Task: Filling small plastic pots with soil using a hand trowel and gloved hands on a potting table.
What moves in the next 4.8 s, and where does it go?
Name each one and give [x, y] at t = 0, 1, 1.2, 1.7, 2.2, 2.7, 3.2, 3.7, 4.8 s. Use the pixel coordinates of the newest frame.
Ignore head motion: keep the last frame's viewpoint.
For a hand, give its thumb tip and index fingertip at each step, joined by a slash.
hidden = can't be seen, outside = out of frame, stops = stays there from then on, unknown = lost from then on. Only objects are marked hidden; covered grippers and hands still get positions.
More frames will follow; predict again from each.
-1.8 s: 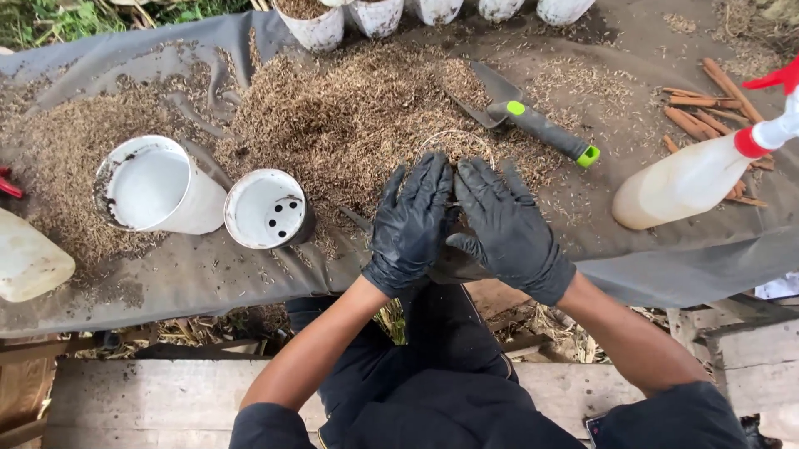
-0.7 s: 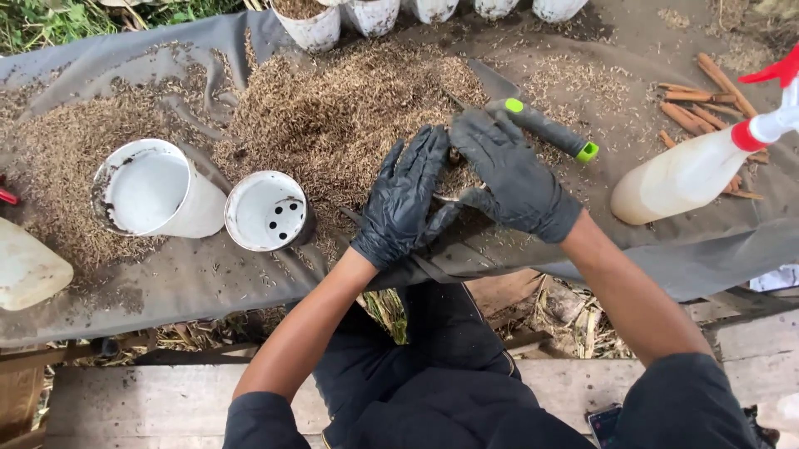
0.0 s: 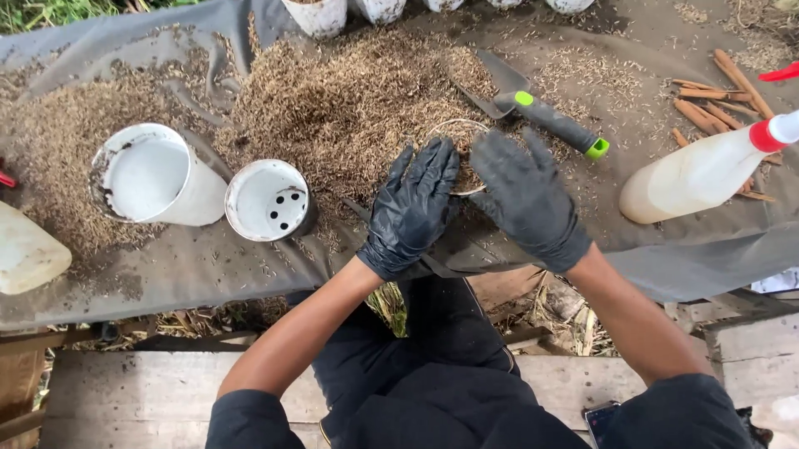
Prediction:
white pot filled with soil and a cutting: [458, 156] [405, 130] [371, 118] [477, 184] [470, 153] [469, 152] [471, 152] [461, 152] [464, 157]
left hand: [459, 196]/[463, 157] [437, 157]/[365, 87] [408, 133]/[322, 73] [498, 217]/[449, 131] [494, 184]/[448, 111] [487, 187]/[446, 114] [490, 196]/[463, 114] [481, 190]/[430, 118] [481, 185]/[436, 132]
right hand: [467, 199]/[469, 152] [448, 129]/[426, 111] [434, 154]/[412, 132] [495, 129]/[485, 112] [484, 120]/[476, 98] [473, 115]/[454, 94] [498, 141]/[485, 114] [506, 122]/[482, 107] [474, 151]/[464, 145]

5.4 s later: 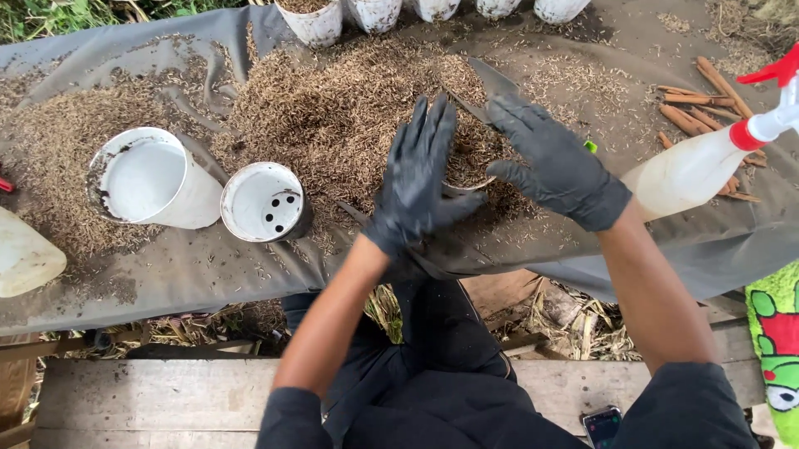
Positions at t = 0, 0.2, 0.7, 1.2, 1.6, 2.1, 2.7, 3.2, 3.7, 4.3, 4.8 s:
left hand: [491, 192]/[454, 104] [485, 181]/[474, 101] [461, 187]/[469, 141] [450, 195]/[467, 161] [458, 195]/[470, 169] [477, 183]/[455, 117] [478, 186]/[460, 134] [472, 210]/[472, 171] [459, 204]/[443, 138] [464, 208]/[458, 129] [460, 206]/[455, 134]
right hand: [490, 169]/[488, 112] [477, 187]/[474, 116] [459, 216]/[473, 138] [479, 187]/[471, 154] [482, 186]/[473, 165] [465, 206]/[460, 123] [446, 210]/[475, 138] [459, 202]/[470, 155] [463, 203]/[483, 126] [462, 207]/[459, 127] [465, 206]/[473, 133]

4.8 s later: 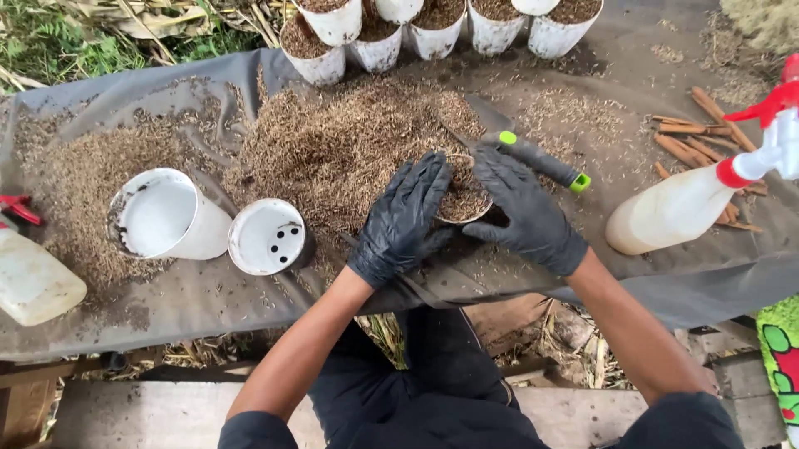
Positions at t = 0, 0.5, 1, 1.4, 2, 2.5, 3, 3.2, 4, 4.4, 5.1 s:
white pot filled with soil and a cutting: [461, 190] [460, 189] [461, 181] [458, 187] [460, 189] [460, 189] [461, 182] [461, 183] [459, 189] [459, 189] [479, 96]
left hand: [457, 233]/[451, 165] [450, 214]/[453, 182] [451, 223]/[462, 203] [455, 224]/[447, 182] [462, 234]/[448, 163] [460, 236]/[457, 174] [451, 225]/[459, 195] [445, 223]/[462, 200] [390, 154]/[384, 144] [432, 177]/[410, 139] [482, 133]/[438, 77]
right hand: [462, 234]/[469, 164] [462, 226]/[467, 179] [474, 218]/[464, 205] [468, 224]/[473, 183] [465, 229]/[459, 163] [465, 231]/[462, 170] [464, 222]/[463, 195] [471, 218]/[463, 199] [519, 166]/[525, 151] [472, 219]/[491, 145] [493, 128]/[508, 98]

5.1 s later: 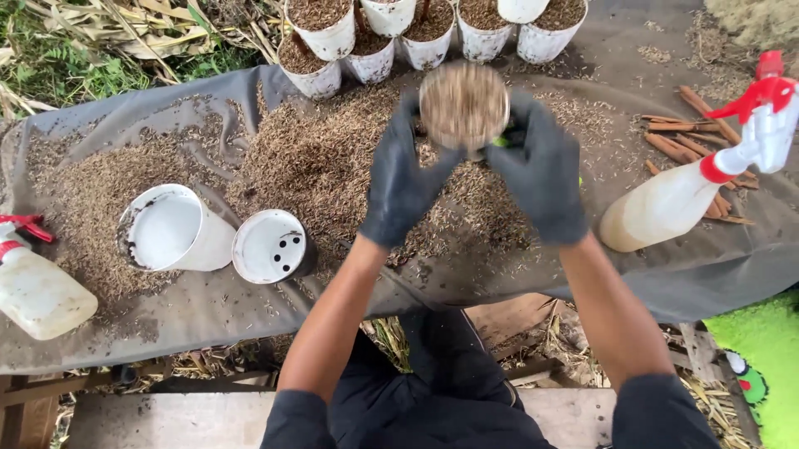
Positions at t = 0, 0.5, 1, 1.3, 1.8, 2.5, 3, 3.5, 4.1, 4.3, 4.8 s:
white pot filled with soil and a cutting: [463, 107] outside outside outside outside [455, 21] stops
small white pot with drainage holes: [270, 247] [270, 247] [270, 247] [270, 247] [270, 247] [270, 247] [273, 237] [269, 228] [287, 247] stops
black plastic pot: [310, 256] [310, 256] [310, 256] [310, 256] [310, 256] [310, 256] [317, 244] [395, 208] [439, 208] [418, 214] [444, 211]
black plastic pot: hidden hidden hidden hidden hidden hidden hidden [387, 199] [432, 201] [408, 207] [428, 200]
left hand: [468, 141]/[424, 91] [459, 18]/outside [459, 19]/outside [460, 22]/outside [455, 30]/outside [314, 255]/[237, 215] [305, 235]/[222, 214] [298, 232]/[223, 206] [364, 246]/[262, 192] [433, 249]/[369, 161] [465, 229]/[406, 136]
right hand: [478, 136]/[492, 108] [474, 19]/outside [465, 25]/outside [462, 27]/outside [455, 38]/outside [335, 257]/[310, 211] [289, 281]/[284, 190] [372, 247]/[392, 168] [420, 246]/[447, 168] [394, 257]/[419, 167] [419, 256]/[434, 164]

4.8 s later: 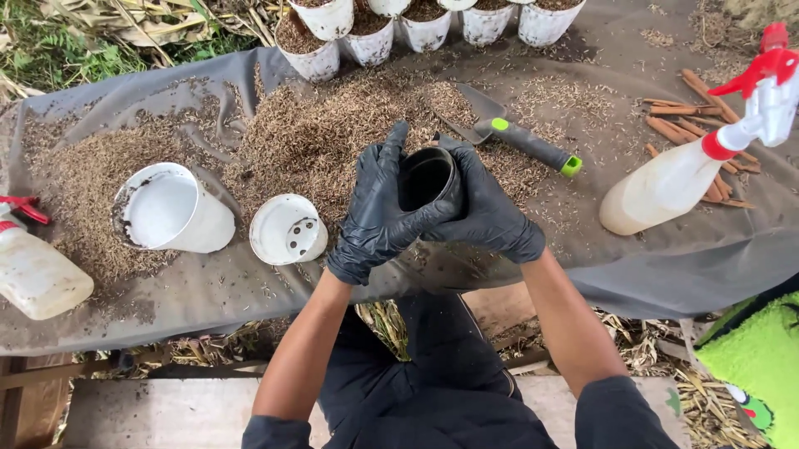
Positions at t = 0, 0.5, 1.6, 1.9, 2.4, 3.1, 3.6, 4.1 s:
grey and green hand trowel: [501, 126] [501, 126] [501, 126] [500, 124] [502, 125] [508, 100] [502, 103] [479, 98]
black plastic pot: [442, 193] [500, 203] [475, 198] stops
black plastic pot: [426, 182] [371, 220] [396, 237] [371, 280] [413, 252] [412, 234] [420, 224] [417, 231]
left hand: [463, 211]/[404, 116] [424, 256]/[367, 176] [428, 263]/[365, 190] [402, 300]/[344, 232] [445, 271]/[386, 205] [446, 267]/[377, 193] [436, 252]/[385, 194] [346, 135]/[304, 86]
right hand: [417, 239]/[432, 146] [473, 243]/[509, 151] [507, 200]/[532, 154] [524, 163]/[541, 126] [526, 158]/[535, 133] [537, 97]/[530, 100] [525, 99]/[523, 97] [482, 100]/[486, 91]

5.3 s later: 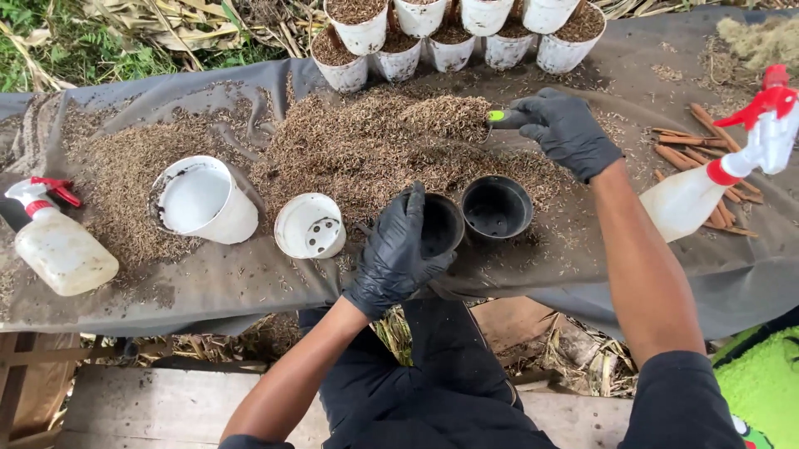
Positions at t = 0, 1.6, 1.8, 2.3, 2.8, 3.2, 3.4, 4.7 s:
grey and green hand trowel: [494, 117] [530, 52] [526, 81] [442, 124] [506, 63] [515, 51] [542, 97] [522, 62]
black plastic pot: [434, 226] [412, 155] [410, 194] [399, 198] [396, 144] [401, 140] [387, 146] [404, 135]
left hand: [455, 257]/[418, 179] [434, 166]/[376, 99] [438, 202]/[365, 146] [428, 217]/[360, 163] [421, 146]/[391, 110] [427, 138]/[356, 94] [412, 149]/[341, 104] [433, 146]/[357, 94]
right hand: [517, 133]/[518, 111] [518, 44]/[539, 52] [561, 67]/[557, 70] [462, 121]/[457, 121] [545, 71]/[532, 46] [565, 35]/[540, 27] [572, 73]/[572, 76] [562, 68]/[555, 38]

